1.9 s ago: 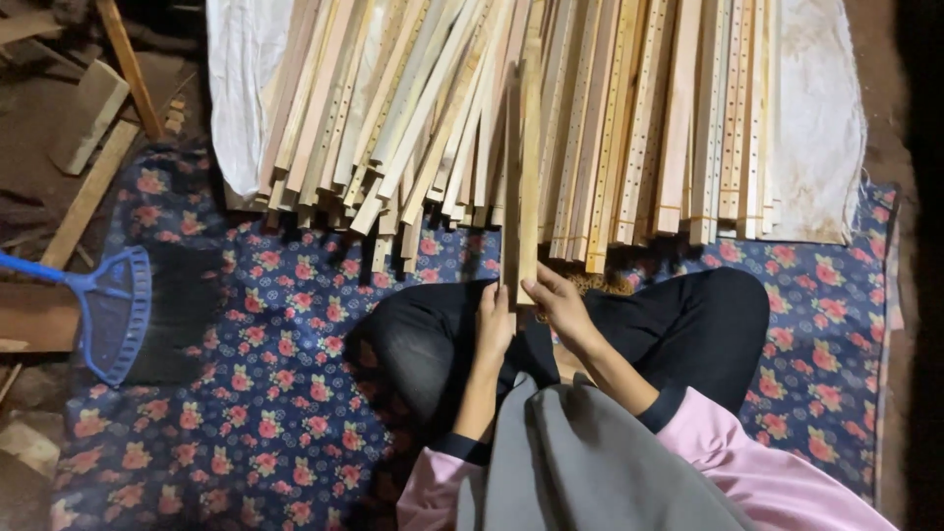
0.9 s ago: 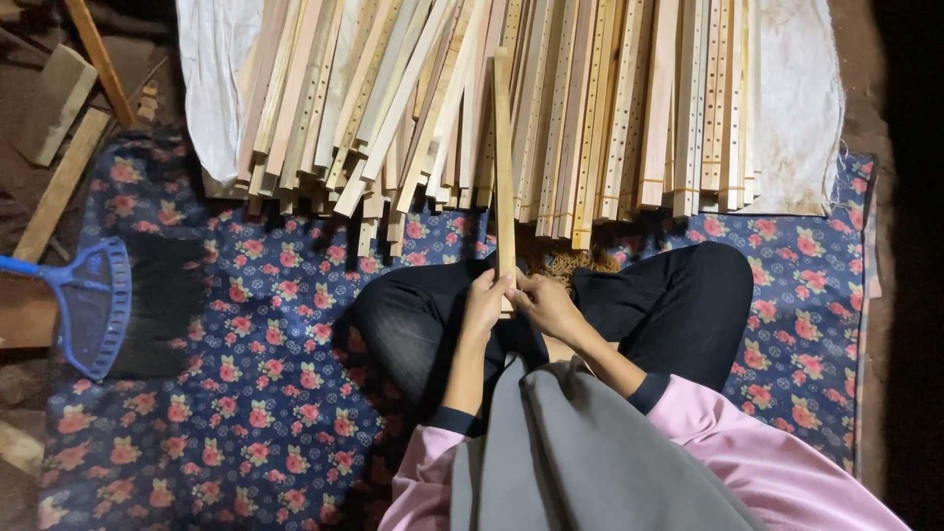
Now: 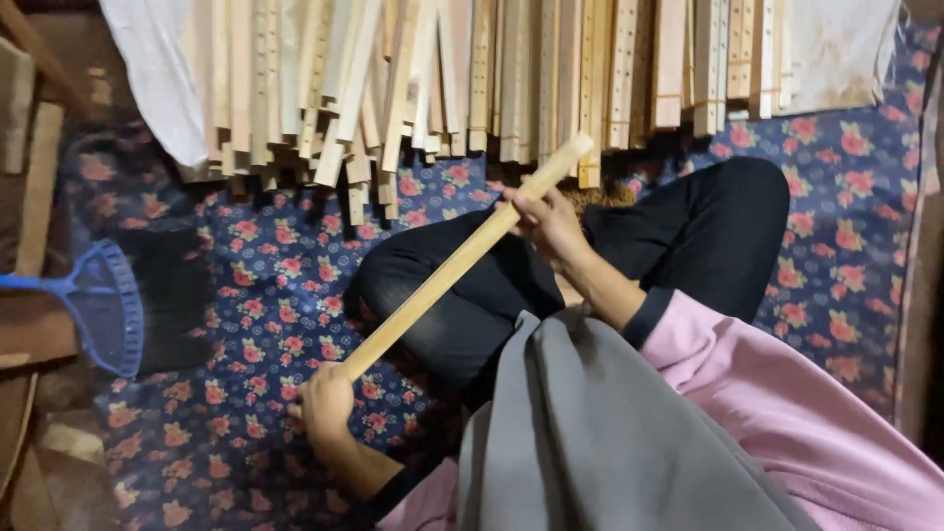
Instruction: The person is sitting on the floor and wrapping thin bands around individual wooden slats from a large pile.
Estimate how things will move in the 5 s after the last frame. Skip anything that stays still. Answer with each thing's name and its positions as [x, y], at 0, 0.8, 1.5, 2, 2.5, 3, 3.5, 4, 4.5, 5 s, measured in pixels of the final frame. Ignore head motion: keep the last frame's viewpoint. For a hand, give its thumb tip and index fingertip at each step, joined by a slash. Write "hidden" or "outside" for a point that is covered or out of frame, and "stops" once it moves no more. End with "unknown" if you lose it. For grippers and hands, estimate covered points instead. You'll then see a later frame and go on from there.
pair of yellowish wooden slats: [460, 260] [464, 289] [475, 284] [469, 289] [477, 281] [479, 282] [477, 283] [468, 283] [470, 281] [466, 294]
thin orange rubber band: hidden hidden hidden hidden hidden hidden [602, 206] [593, 229] [583, 258] [583, 239]
left hand: [338, 379]/[343, 373] [526, 268]/[526, 238] [534, 278]/[530, 245] [559, 273]/[535, 246] [576, 224]/[553, 248] [576, 223]/[555, 247] [574, 223]/[550, 245] [564, 229]/[552, 245] [561, 219]/[551, 242] [573, 241]/[567, 248]
right hand: [523, 199]/[523, 182] [569, 242]/[573, 218] [614, 231]/[609, 200] [608, 222]/[605, 206] [572, 223]/[567, 218] [560, 229]/[553, 221] [615, 209]/[614, 187] [593, 231]/[585, 207] [592, 327]/[596, 338] [605, 244]/[599, 220]

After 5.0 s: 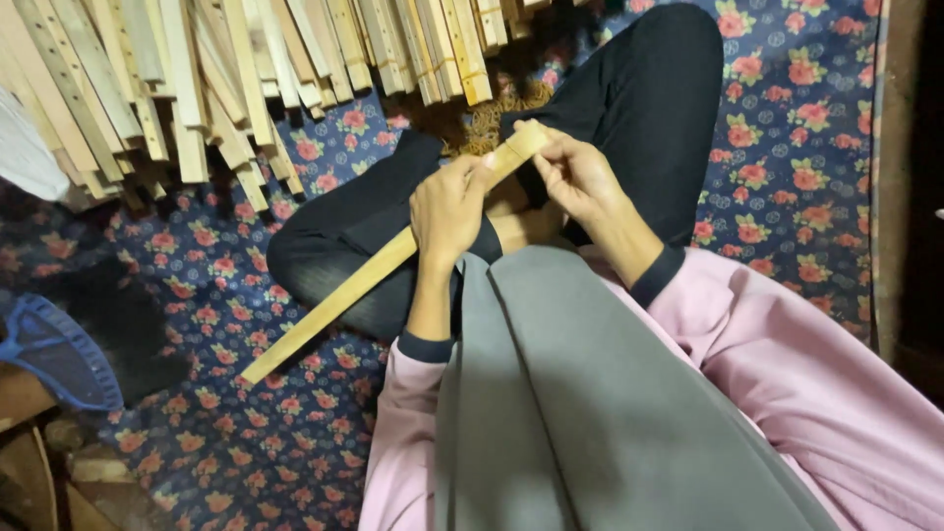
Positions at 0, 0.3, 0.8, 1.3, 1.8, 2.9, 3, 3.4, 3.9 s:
pair of yellowish wooden slats: [395, 254] [396, 256] [390, 269] [388, 274] [374, 283] [382, 154] [402, 172] [423, 190] [412, 215]
thin orange rubber band: [516, 149] [520, 154] [529, 177] [537, 188] hidden hidden hidden hidden hidden
left hand: [486, 168]/[488, 174] [489, 166]/[491, 181] [500, 184]/[497, 203] [509, 191]/[504, 211] [523, 200]/[507, 190] [410, 115]/[374, 56] [425, 169]/[402, 107] [406, 242]/[400, 206] [473, 161]/[455, 127]
right hand: [541, 150]/[530, 121] [547, 138]/[544, 113] [544, 186]/[522, 162] [547, 210]/[535, 180] [541, 228]/[535, 189] [461, 122]/[454, 91] [530, 33]/outside [569, 25]/outside [554, 38]/[540, 20]

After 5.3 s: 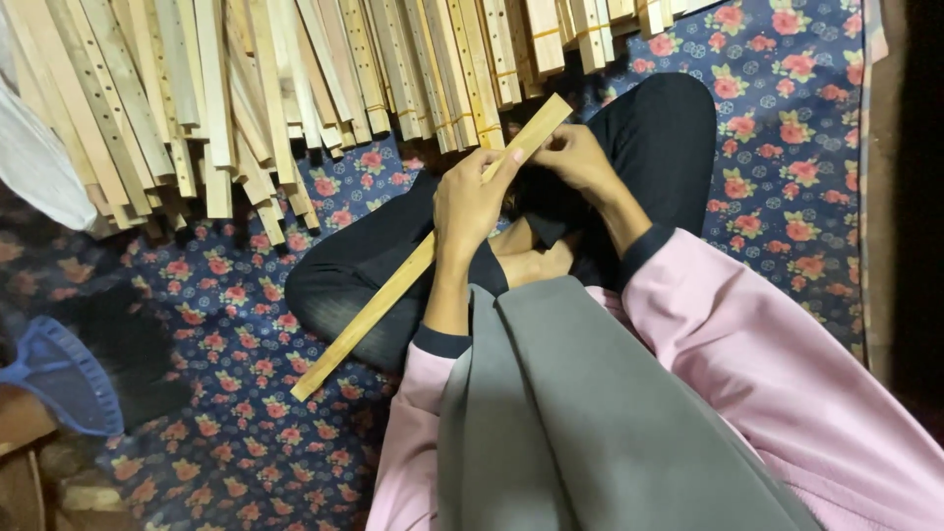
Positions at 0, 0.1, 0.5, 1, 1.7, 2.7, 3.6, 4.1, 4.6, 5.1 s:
pair of yellowish wooden slats: [429, 249] [429, 250] [429, 250] [432, 253] [426, 267] [421, 307] [409, 315] [380, 318] [314, 62] outside
thin orange rubber band: hidden hidden hidden [545, 142] [543, 165] [565, 210] [554, 223] hidden hidden hidden
left hand: [521, 154]/[509, 164] [523, 154]/[510, 166] [525, 157]/[513, 168] [526, 168]/[511, 174] [518, 172]/[510, 174] [556, 216]/[542, 222] [549, 220]/[544, 225] [557, 240]/[533, 264] [530, 200]/[491, 125] [523, 63]/[485, 12]
right hand: [530, 159]/[536, 155] [534, 161]/[539, 151] [579, 123]/[568, 98] [555, 153]/[541, 134] [599, 179]/[590, 134] [581, 226]/[550, 203] [582, 211]/[564, 197] [565, 263]/[563, 240] [513, 219]/[511, 172] [513, 71]/[520, 43]

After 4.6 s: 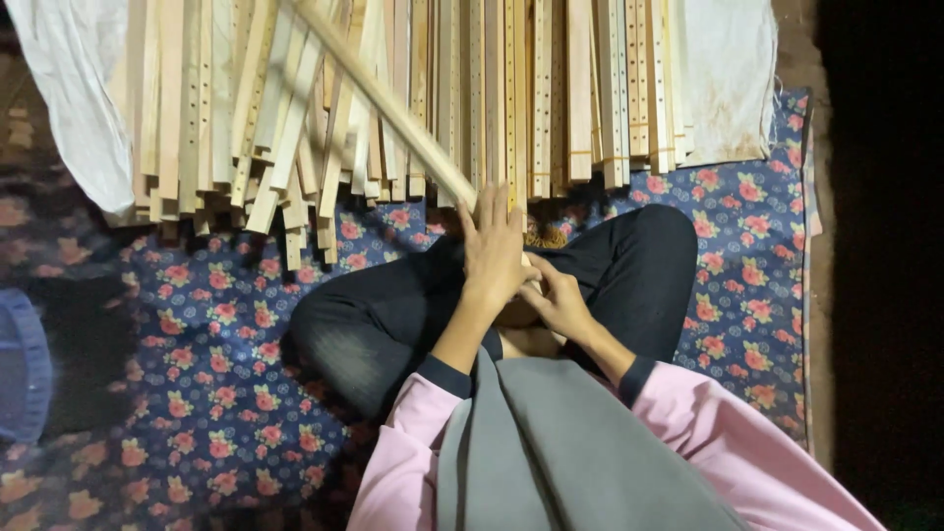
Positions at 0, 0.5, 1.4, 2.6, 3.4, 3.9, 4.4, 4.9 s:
pair of yellowish wooden slats: [406, 125] [540, 11] [532, 14] [490, 83] stops
pair of pale wooden slats: hidden hidden hidden [346, 99] [352, 144] [369, 135] [369, 149] [361, 159]
left hand: [536, 277]/[516, 209] [549, 170]/[527, 127] [540, 156]/[525, 115] [342, 215]/[324, 214] [368, 229]/[373, 220] [380, 225]/[382, 213] [373, 227]/[393, 229] [381, 264]/[377, 250]
right hand: [517, 291]/[522, 251] [539, 174]/[548, 155] [528, 171]/[537, 139] [340, 222]/[356, 205] [382, 159]/[382, 155] [399, 250]/[400, 221] [412, 289]/[413, 258] [395, 262]/[397, 272]

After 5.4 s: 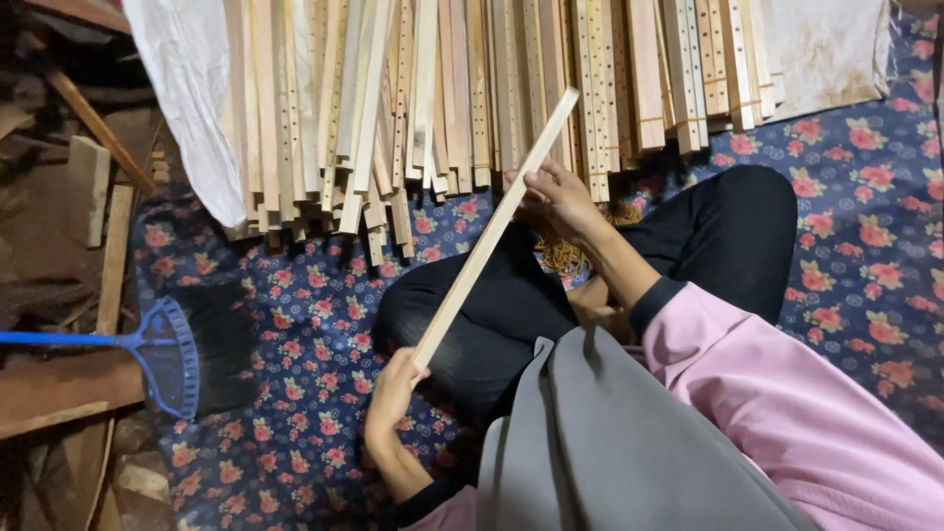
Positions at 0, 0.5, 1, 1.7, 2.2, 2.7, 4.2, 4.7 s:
pair of pale wooden slats: [494, 232] [477, 302] [483, 300] [479, 302] [479, 302] [482, 308] [483, 311] [484, 302]
thin orange rubber band: hidden hidden hidden hidden hidden [595, 222] [581, 248] [569, 233]
left hand: [425, 368]/[432, 355] [426, 333]/[411, 298] [545, 261]/[530, 235] [538, 266]/[527, 239] [543, 242]/[536, 241] [546, 248]/[543, 263] [553, 265]/[551, 269] [535, 259]/[535, 257]
right hand: [527, 170]/[527, 157] [547, 228]/[556, 216] [541, 231]/[559, 213] [547, 231]/[560, 212] [546, 234]/[556, 217] [610, 231]/[602, 221] [591, 261]/[586, 242] [638, 270]/[621, 224]

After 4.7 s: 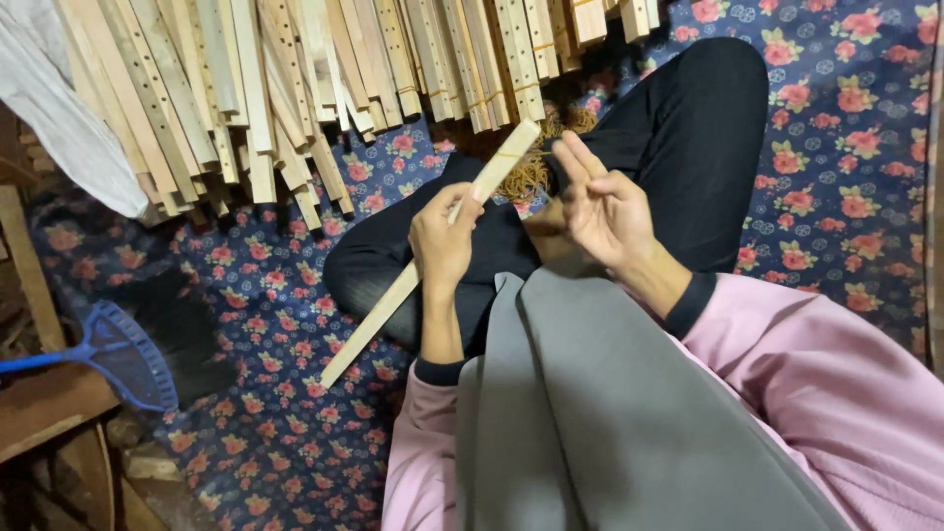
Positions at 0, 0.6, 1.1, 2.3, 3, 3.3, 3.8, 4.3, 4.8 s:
pair of pale wooden slats: [428, 257] [436, 274] [433, 281] [386, 278] [453, 193] [470, 200] [462, 230] stops
thin orange rubber band: [513, 156] [547, 186] [554, 197] hidden [338, 341] [342, 369] [341, 377] [346, 373] [336, 374]
left hand: [477, 196]/[478, 192] [514, 217]/[509, 217] [520, 224]/[513, 223] [334, 274]/[305, 296] [514, 118]/[496, 62] [497, 188]/[487, 148] [522, 184]/[494, 157] [536, 149]/[523, 152] [547, 159]/[525, 155]
right hand: [598, 189]/[573, 133] [549, 199]/[546, 157] [562, 222]/[536, 201] [541, 246]/[534, 226] [563, 137]/[550, 128] [618, 82]/[619, 41] [574, 95]/[572, 61] [541, 141]/[539, 133] [557, 128]/[556, 126]

